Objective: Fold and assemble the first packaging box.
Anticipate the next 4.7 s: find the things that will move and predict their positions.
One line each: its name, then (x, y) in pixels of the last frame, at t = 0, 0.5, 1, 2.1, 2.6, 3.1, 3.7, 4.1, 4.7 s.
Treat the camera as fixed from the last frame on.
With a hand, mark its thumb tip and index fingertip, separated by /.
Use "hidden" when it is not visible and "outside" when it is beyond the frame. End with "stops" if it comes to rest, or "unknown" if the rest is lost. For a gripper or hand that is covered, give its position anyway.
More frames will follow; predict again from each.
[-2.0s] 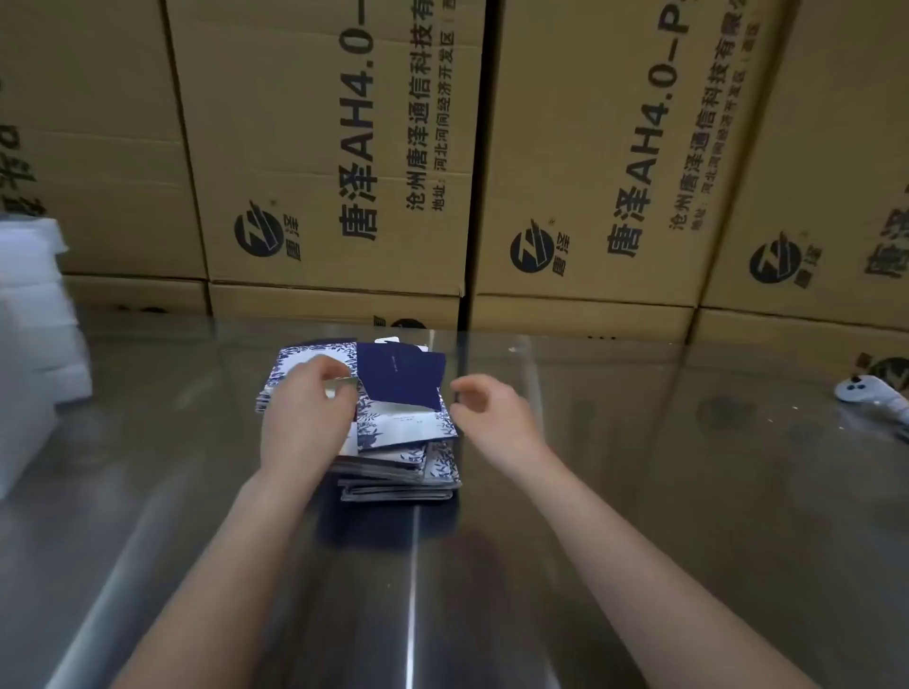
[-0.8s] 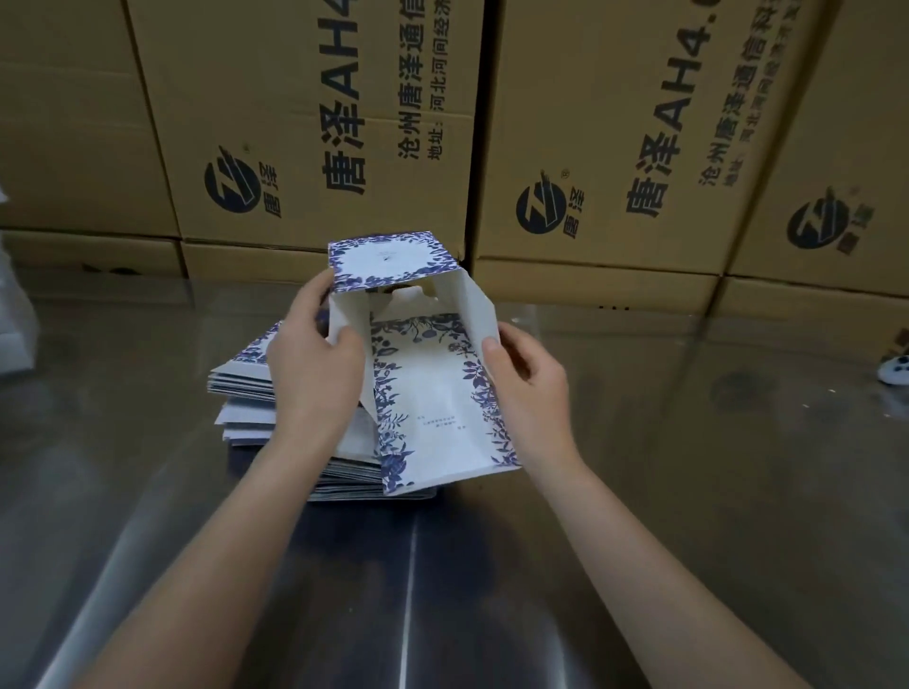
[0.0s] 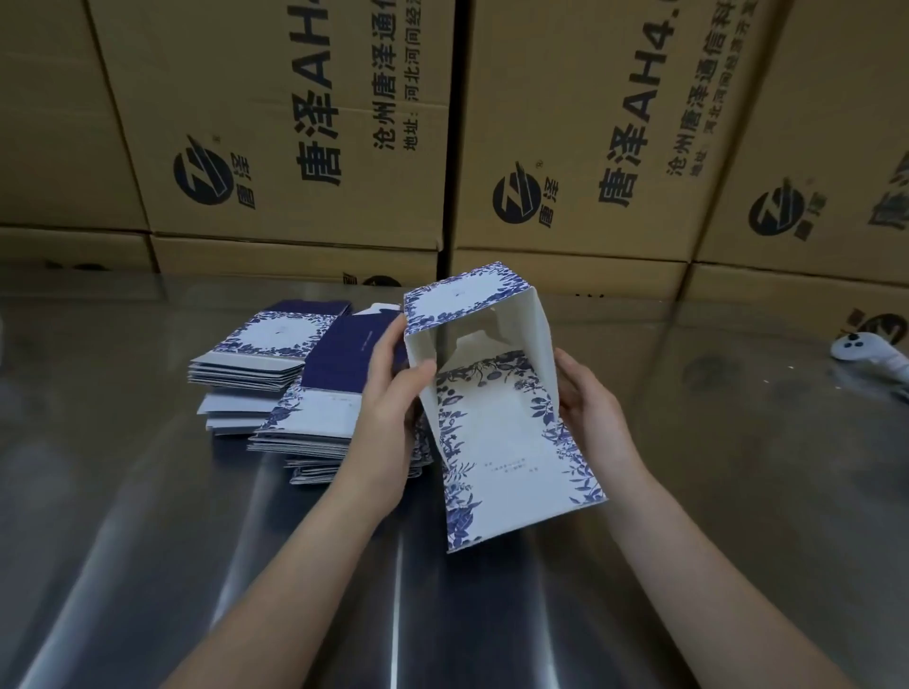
navy and white floral packaging box: (486, 381) (511, 386) (507, 391) hidden hidden (516, 391) (514, 325) (512, 287) (493, 323)
left hand: (432, 364)/(421, 311) (456, 342)/(456, 321) (445, 341)/(454, 315) unknown
right hand: (556, 358)/(541, 355) (561, 359)/(533, 362) (598, 351)/(555, 350) unknown

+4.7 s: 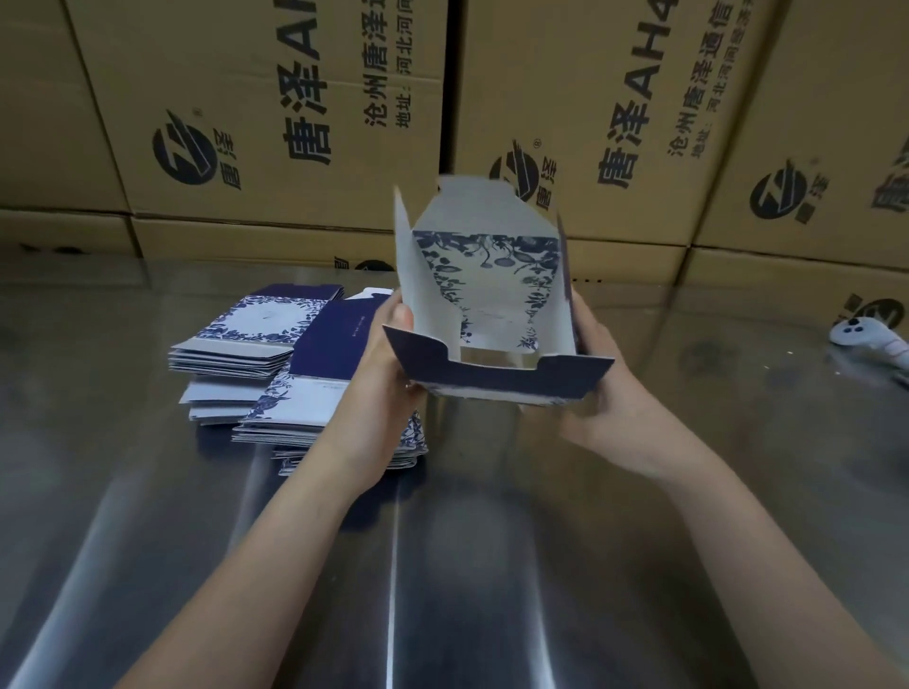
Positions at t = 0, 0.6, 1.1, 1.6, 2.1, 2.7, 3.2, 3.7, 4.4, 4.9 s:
navy and white floral packaging box: (491, 305) (534, 316) (527, 323) (519, 340) (516, 341) (502, 348) (511, 360) (521, 370) (505, 370) (508, 363)
left hand: (424, 307)/(438, 299) (465, 378)/(452, 301) (501, 384)/(448, 282) (501, 398)/(452, 243) (491, 396)/(439, 312) (444, 362)/(415, 298) (464, 374)/(446, 285) (475, 387)/(480, 305) (465, 366)/(470, 302) (468, 363)/(471, 286)
right hand: (534, 412)/(559, 281) (638, 375)/(562, 296) (598, 352)/(616, 264) (553, 386)/(618, 264) (565, 377)/(614, 301) (553, 366)/(624, 277) (577, 347)/(625, 272) (594, 351)/(567, 306) (607, 339)/(590, 267) (549, 353)/(582, 274)

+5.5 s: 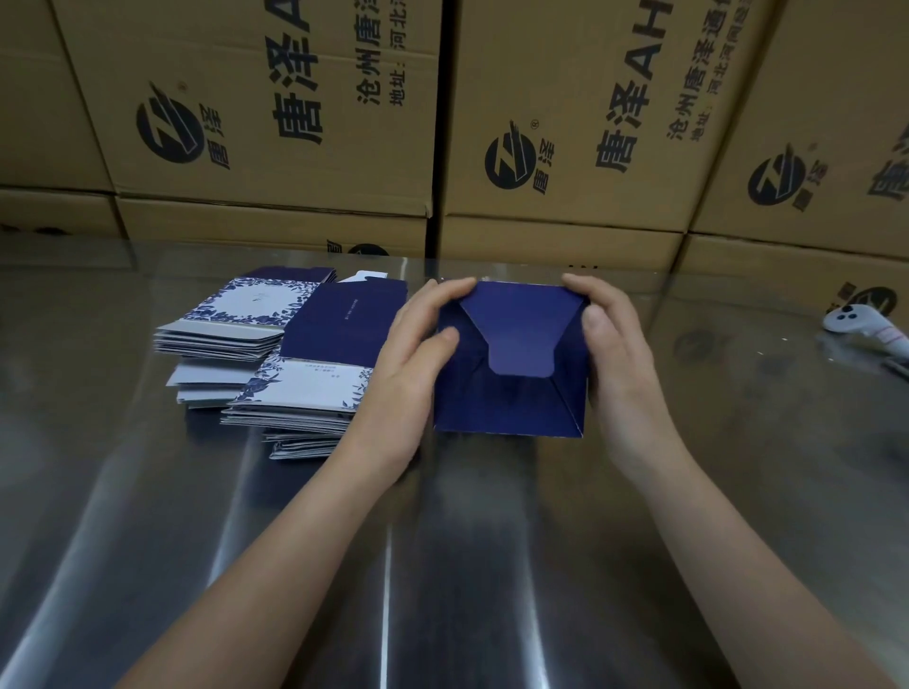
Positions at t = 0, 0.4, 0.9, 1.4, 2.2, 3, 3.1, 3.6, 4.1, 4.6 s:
navy and white floral packaging box: (511, 358) (506, 351) (514, 358) (509, 372) (508, 352) (506, 311) (512, 311) (521, 323) (502, 351) (514, 342)
left hand: (457, 333)/(479, 284) (497, 363)/(443, 256) (490, 356)/(441, 272) (486, 362)/(437, 280) (501, 376)/(431, 255) (457, 336)/(429, 346) (475, 351)/(439, 335) (512, 403)/(515, 323) (459, 356)/(454, 293) (506, 401)/(522, 339)
right hand: (582, 309)/(561, 277) (505, 373)/(579, 254) (517, 368)/(574, 274) (511, 371)/(563, 287) (558, 327)/(575, 270) (565, 336)/(569, 331) (563, 342)/(576, 301) (533, 360)/(591, 280) (523, 379)/(584, 284) (523, 338)/(579, 292)

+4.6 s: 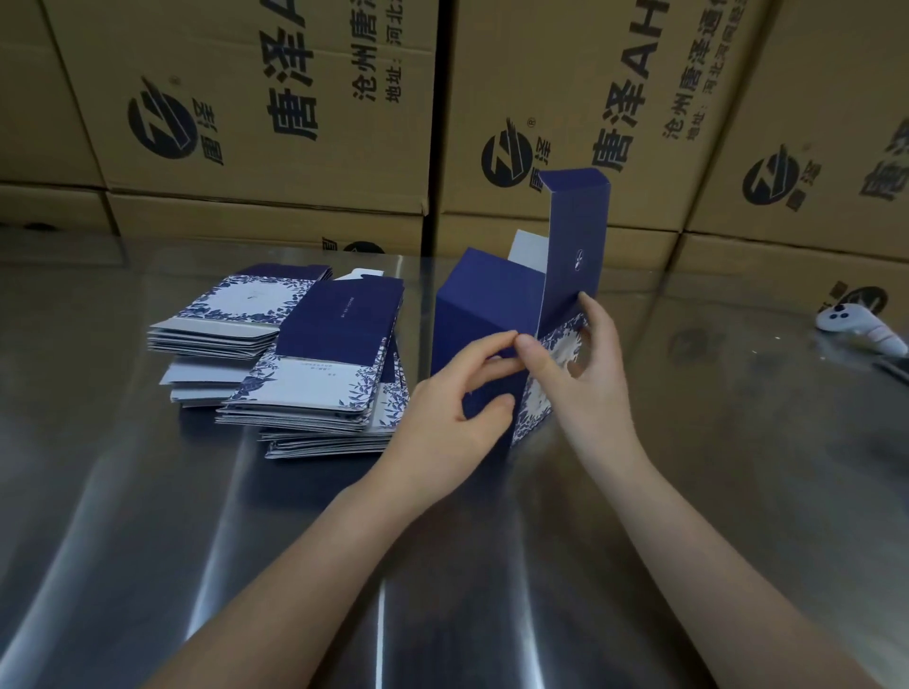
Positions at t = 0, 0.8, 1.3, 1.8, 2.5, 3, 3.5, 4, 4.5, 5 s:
navy and white floral packaging box: (511, 341) (535, 371) (504, 354) (512, 348) (518, 380) (519, 381) (522, 372) (492, 365) (507, 366) (504, 366)
left hand: (504, 400)/(520, 338) (491, 330)/(461, 291) (436, 321)/(446, 306) (449, 321)/(444, 289) (455, 323)/(448, 297) (463, 330)/(457, 297) (444, 339)/(454, 302) (415, 325)/(417, 281) (442, 327)/(437, 273) (442, 334)/(452, 285)
right hand: (521, 337)/(576, 290) (621, 309)/(607, 291) (548, 328)/(487, 304) (562, 299)/(523, 296) (457, 358)/(468, 361) (467, 394)/(472, 399) (453, 379)/(459, 385) (506, 236)/(446, 225) (590, 273)/(556, 249) (575, 215)/(531, 227)

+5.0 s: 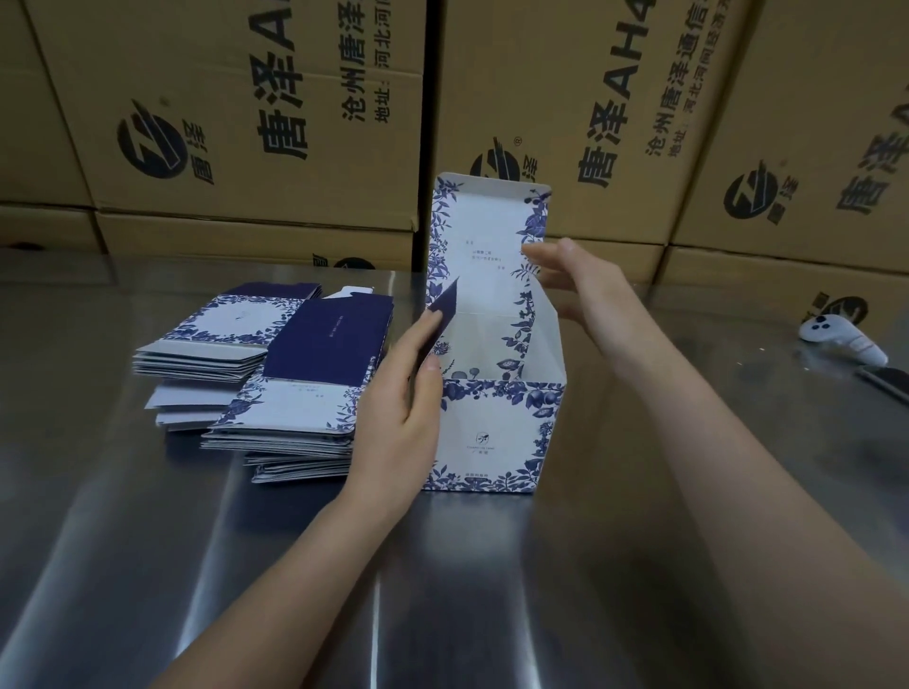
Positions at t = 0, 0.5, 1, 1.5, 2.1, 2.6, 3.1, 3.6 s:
left hand: (428, 356)/(438, 307) (455, 362)/(469, 346) (463, 360)/(464, 334) (472, 396)/(460, 320) (473, 388)/(478, 355) (457, 377)/(480, 362) (446, 386)/(472, 351) (455, 375)/(436, 346)
right hand: (557, 239)/(515, 249) (507, 327)/(564, 242) (531, 327)/(530, 287) (558, 325)/(517, 331) (489, 394)/(491, 355) (511, 385)/(503, 359) (542, 392)/(527, 364) (502, 417)/(516, 346)

